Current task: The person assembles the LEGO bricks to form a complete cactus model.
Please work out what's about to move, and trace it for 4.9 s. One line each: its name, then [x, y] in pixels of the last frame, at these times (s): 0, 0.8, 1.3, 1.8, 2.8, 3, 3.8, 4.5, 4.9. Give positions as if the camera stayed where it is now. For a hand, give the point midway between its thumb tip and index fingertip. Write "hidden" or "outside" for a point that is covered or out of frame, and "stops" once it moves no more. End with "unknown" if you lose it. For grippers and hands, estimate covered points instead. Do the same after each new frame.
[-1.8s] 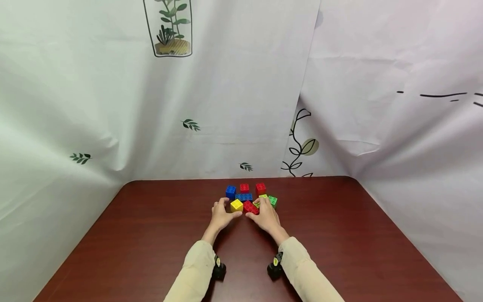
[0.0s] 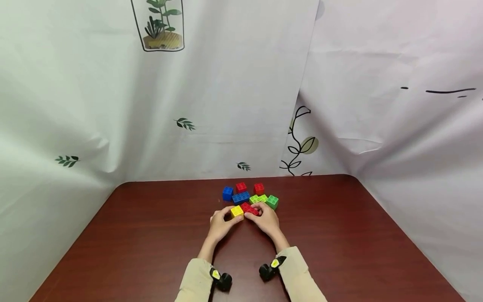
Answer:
yellow square brick: [237, 212] [237, 214] [238, 216] [238, 217] [238, 217] [238, 218] [238, 218] [238, 219] [239, 222]
right hand: [246, 213] [250, 204] [251, 202] [250, 201] [245, 204] [246, 205] [243, 204] [240, 208] [238, 209]

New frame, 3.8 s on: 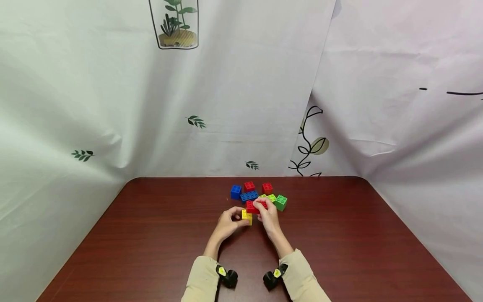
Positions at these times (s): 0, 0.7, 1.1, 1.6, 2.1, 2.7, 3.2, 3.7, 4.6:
right hand: [251, 203] [249, 207] [247, 208] stops

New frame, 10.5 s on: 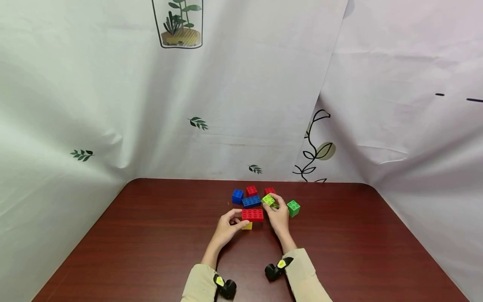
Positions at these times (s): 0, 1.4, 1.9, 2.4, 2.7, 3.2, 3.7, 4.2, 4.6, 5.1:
lime green square brick: [268, 200] [259, 198] [254, 200] [249, 203] [246, 205] [246, 207] [247, 207] stops
right hand: [264, 200] [255, 198] [250, 200] [245, 204] [242, 207] [241, 208] [242, 209] [243, 209] stops

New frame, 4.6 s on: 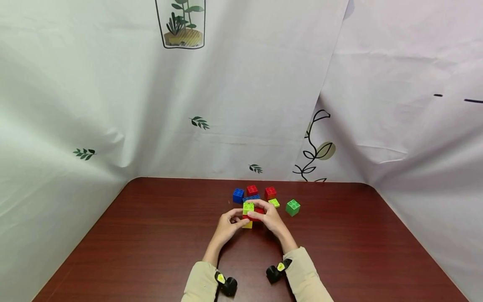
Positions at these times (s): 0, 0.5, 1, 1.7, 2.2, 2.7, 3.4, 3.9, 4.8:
right hand: [244, 209] [245, 211] [244, 211] [244, 212] [244, 212] [244, 211] [246, 209] [253, 204] [258, 200]

